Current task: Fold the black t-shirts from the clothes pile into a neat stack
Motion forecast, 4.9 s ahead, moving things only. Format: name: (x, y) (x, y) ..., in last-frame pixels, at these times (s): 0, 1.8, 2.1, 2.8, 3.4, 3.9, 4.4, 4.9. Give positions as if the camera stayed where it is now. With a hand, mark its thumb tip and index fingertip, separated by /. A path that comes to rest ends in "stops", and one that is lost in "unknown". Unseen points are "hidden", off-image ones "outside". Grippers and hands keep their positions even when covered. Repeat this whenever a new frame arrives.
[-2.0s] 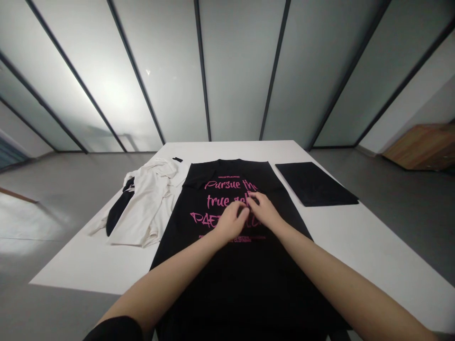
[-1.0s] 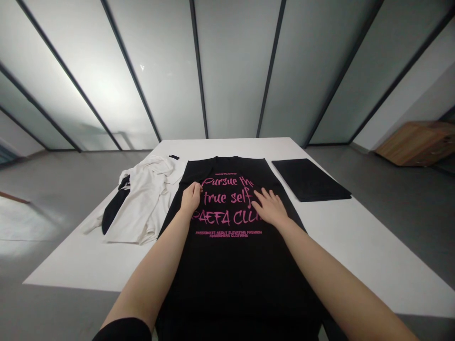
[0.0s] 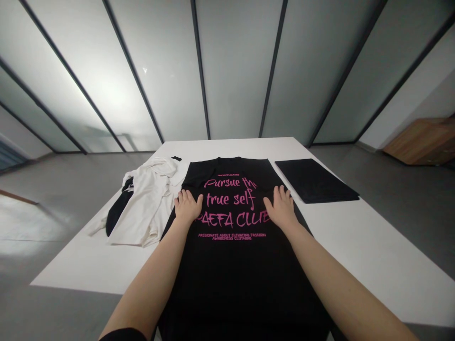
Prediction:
black t-shirt with pink lettering: (231, 222) (236, 245) (240, 261) (239, 260) (239, 260) (240, 260) (230, 220) (230, 219)
left hand: (200, 196)/(188, 190) (173, 218)/(178, 210) (181, 215)/(177, 216) (213, 182)/(210, 177) (186, 183)/(183, 180) (189, 175)/(191, 177) (193, 163)/(186, 157) (208, 184)/(203, 179)
right hand: (265, 198)/(275, 187) (306, 220)/(300, 215) (298, 210)/(299, 214) (244, 180)/(248, 174) (275, 178)/(275, 175) (276, 179)/(278, 182) (263, 159)/(269, 152) (249, 181)/(249, 176)

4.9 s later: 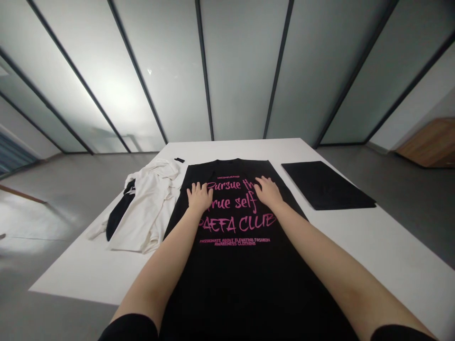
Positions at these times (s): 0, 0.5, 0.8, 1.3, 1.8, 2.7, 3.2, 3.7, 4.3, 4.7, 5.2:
black t-shirt with pink lettering: (234, 225) (234, 225) (234, 225) (237, 225) (237, 225) (224, 226) stops
left hand: (211, 188)/(205, 183) (201, 201)/(191, 190) (203, 204)/(194, 195) (253, 201)/(244, 202) (271, 202)/(267, 192) (252, 185)/(252, 184) (248, 185)/(250, 182) (237, 189)/(239, 180) (233, 188)/(239, 184) stops
right hand: (255, 185)/(255, 179) (276, 211)/(276, 199) (290, 210)/(287, 201) (302, 216)/(304, 220) (297, 215)/(295, 210) (287, 280)/(253, 262) (258, 240)/(245, 239) (259, 249)/(249, 253) (256, 255)/(235, 254) (262, 269)/(261, 277) (269, 225)/(265, 218)

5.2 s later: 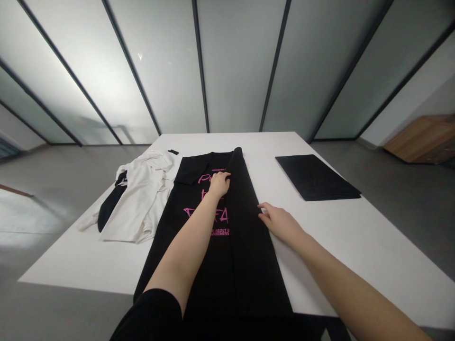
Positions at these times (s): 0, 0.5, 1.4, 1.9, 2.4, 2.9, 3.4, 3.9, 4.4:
black t-shirt with pink lettering: (215, 217) (215, 217) (216, 217) (216, 217) (216, 211) (215, 207) stops
left hand: (227, 179)/(231, 175) (231, 179)/(231, 175) (245, 181)/(245, 179) (249, 187)/(250, 178) (244, 177)/(242, 170) (241, 174)/(238, 168) stops
right hand: (261, 215)/(257, 208) (259, 219)/(259, 214) (237, 247)/(231, 218) (247, 216)/(242, 205) (233, 208)/(233, 194) (232, 219)/(229, 201) (253, 282)/(229, 246) (255, 265)/(253, 278) (246, 235)/(233, 228)

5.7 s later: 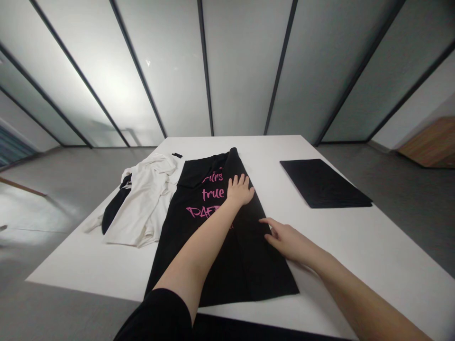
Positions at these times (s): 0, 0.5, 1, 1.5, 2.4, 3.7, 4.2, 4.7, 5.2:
black t-shirt with pink lettering: (218, 214) (222, 224) (223, 233) (220, 232) (220, 232) (220, 234) (222, 232) (226, 223) (227, 218)
left hand: (252, 188)/(247, 178) (266, 211)/(262, 196) (264, 219)/(260, 213) (266, 222)/(259, 218) (266, 224)/(259, 218) (253, 231)/(247, 226) (251, 219)/(243, 204) (252, 205)/(243, 190) (251, 198)/(243, 185)
right hand: (265, 236)/(257, 222) (279, 298)/(276, 293) (263, 239)/(263, 253) (246, 191)/(245, 182) (252, 171)/(252, 168) (257, 188)/(257, 181) (260, 184)/(256, 179) (256, 176)/(253, 169) (254, 171)/(253, 166)

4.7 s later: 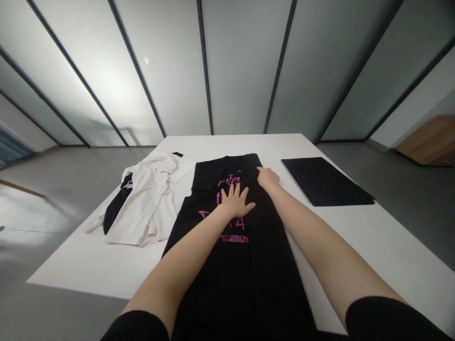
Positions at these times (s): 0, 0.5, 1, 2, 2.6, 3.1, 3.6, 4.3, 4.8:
left hand: (256, 203)/(246, 188) (255, 196)/(246, 183) (250, 195)/(244, 182) (200, 184)/(200, 176) (195, 179)/(198, 177) (213, 186)/(209, 176) (211, 192)/(205, 179) (212, 192)/(207, 180) (256, 192)/(261, 193)
right hand: (259, 175)/(256, 168) (258, 169)/(256, 165) (251, 175)/(246, 170) (245, 180)/(244, 173) (246, 180)/(243, 173) (245, 180)/(242, 173) (241, 186)/(244, 178) (260, 217)/(239, 221) (246, 228)/(240, 210)

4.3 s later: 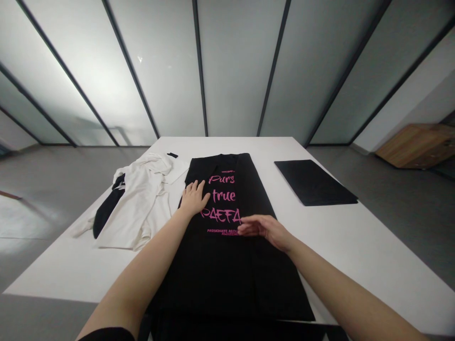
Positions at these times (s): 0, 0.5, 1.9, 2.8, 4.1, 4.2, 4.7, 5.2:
left hand: (208, 193)/(203, 181) (251, 192)/(255, 193) (248, 188)/(251, 183) (248, 183)/(250, 182) (308, 267)/(293, 232) (308, 268)/(293, 236) (318, 291)/(295, 278) (297, 285)/(287, 279)
right hand: (255, 216)/(235, 220) (241, 227)/(236, 210) (247, 216)/(242, 201) (263, 291)/(243, 255) (276, 209)/(268, 209) (265, 206)/(257, 203) (246, 192)/(243, 181) (247, 192)/(244, 181)

